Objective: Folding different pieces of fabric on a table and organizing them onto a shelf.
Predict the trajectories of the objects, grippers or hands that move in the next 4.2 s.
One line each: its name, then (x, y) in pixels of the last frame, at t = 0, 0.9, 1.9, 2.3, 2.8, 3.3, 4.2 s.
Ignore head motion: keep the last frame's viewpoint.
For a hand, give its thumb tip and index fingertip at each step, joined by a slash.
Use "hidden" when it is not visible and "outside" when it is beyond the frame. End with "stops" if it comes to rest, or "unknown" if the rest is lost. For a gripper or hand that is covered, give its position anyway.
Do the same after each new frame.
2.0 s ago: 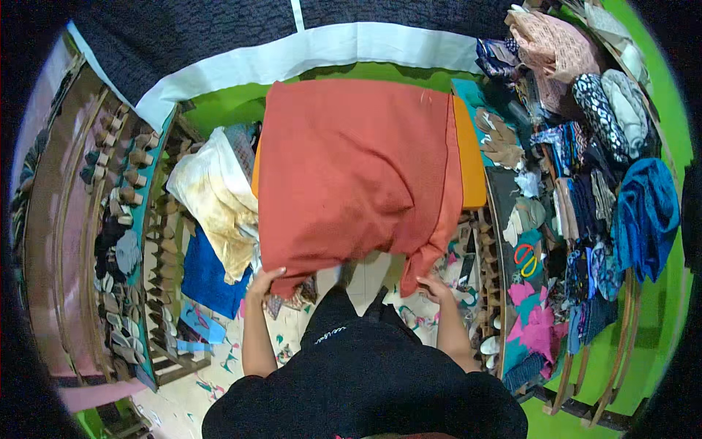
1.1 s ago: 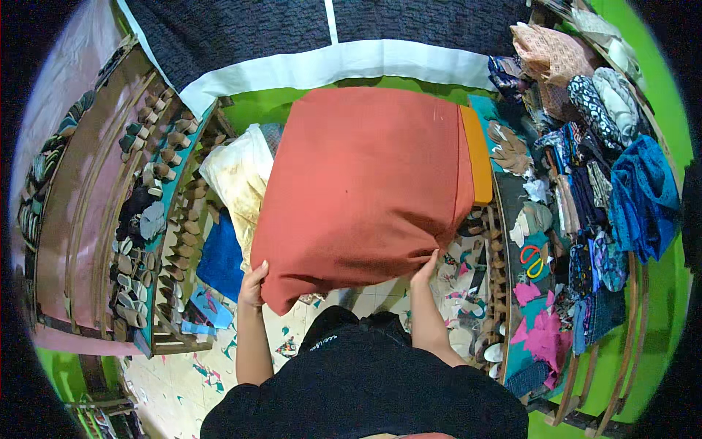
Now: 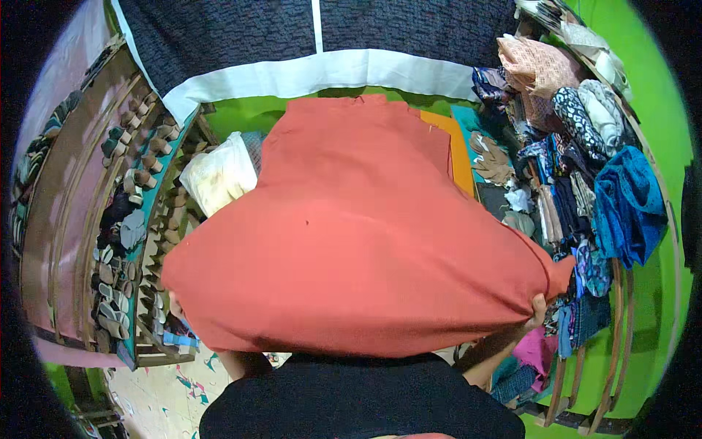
coral red fabric: (364, 236) (350, 138) (355, 144) (359, 149) (368, 155) (359, 107) (361, 134)
left hand: (216, 301)/(229, 281) (305, 141)/(301, 137) (294, 175)/(296, 179) (284, 190)/(287, 190) (225, 190)/(237, 179) (264, 75)/(271, 73) (302, 164)/(303, 174)
right hand: (537, 293)/(545, 270) (378, 150)/(397, 146) (423, 181)/(415, 192) (448, 194)/(440, 190) (501, 213)/(497, 196) (472, 91)/(464, 89) (427, 176)/(438, 188)

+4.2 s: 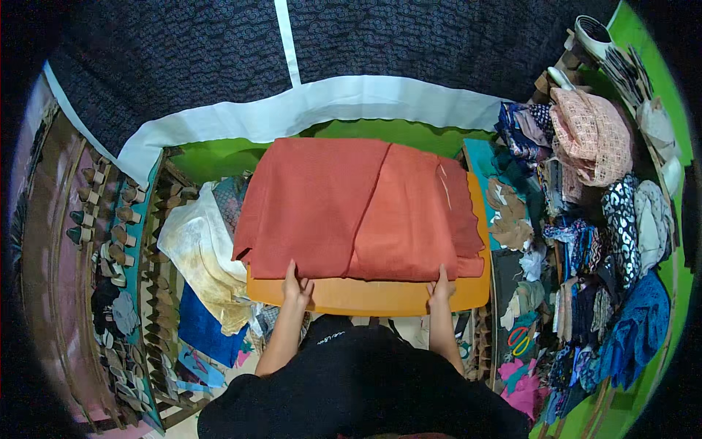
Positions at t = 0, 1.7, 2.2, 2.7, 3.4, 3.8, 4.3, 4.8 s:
coral red fabric: (362, 211) (377, 210) (357, 198) (363, 206) (367, 286) (361, 282) (359, 225) (400, 245)
left hand: (293, 261)/(295, 264) (275, 179)/(270, 169) (283, 232)/(259, 233) (282, 236)/(284, 235) (264, 319)/(262, 308) (259, 293)/(262, 278) (305, 212)/(304, 191) (413, 312)/(412, 299)
right hand: (443, 264)/(453, 271) (503, 177)/(493, 173) (432, 234)/(456, 233) (443, 250)/(444, 246) (461, 322)/(468, 309) (441, 313)/(432, 307) (394, 282)/(381, 291) (471, 259)/(456, 253)

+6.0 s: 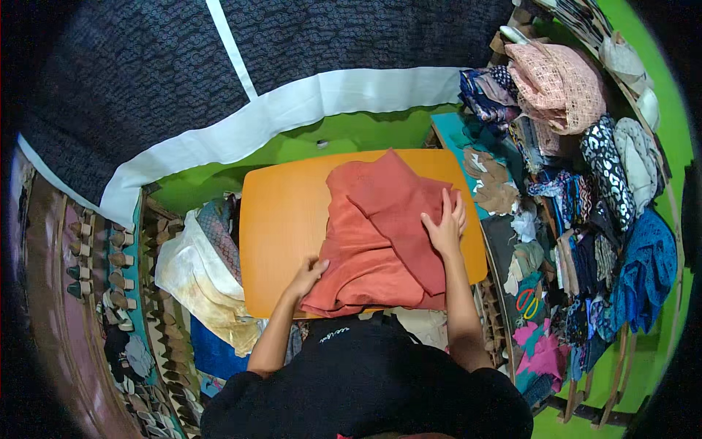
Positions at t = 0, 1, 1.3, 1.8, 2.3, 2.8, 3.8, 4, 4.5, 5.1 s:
coral red fabric: (382, 236) (383, 231) (391, 240) (402, 240) (403, 238) (397, 244) (586, 415) (605, 400) (628, 369) (627, 361)
left hand: (328, 261)/(320, 258) (289, 283)/(286, 279) (321, 304)/(333, 311) (328, 265)/(343, 261) (355, 235)/(350, 232) (352, 228)/(358, 232) (600, 377)/(598, 380) (630, 354)/(628, 360) (653, 331)/(650, 334) (603, 383)/(620, 342)
right hand: (422, 218)/(445, 192) (361, 291)/(359, 250) (366, 290)/(355, 267) (398, 292)/(384, 277) (444, 236)/(470, 228) (437, 265)/(441, 270) outside (604, 435)/(605, 426) (630, 400)/(633, 391) (623, 393)/(623, 388)

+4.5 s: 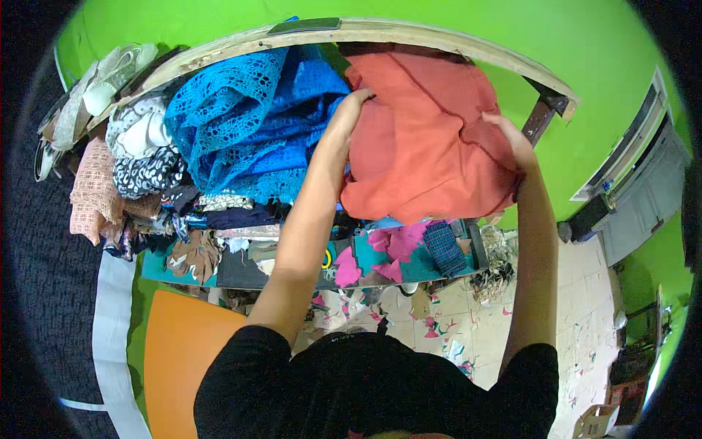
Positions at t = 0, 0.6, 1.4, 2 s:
coral red fabric: (428, 137) (422, 132) (401, 116) (404, 119)
left hand: (369, 89)/(380, 93) (407, 215)/(358, 168) (367, 135)/(324, 135) (375, 176)/(362, 160)
right hand: (494, 121)/(481, 116) (486, 123)/(480, 122) (451, 94)/(444, 94) (405, 158)/(404, 101)

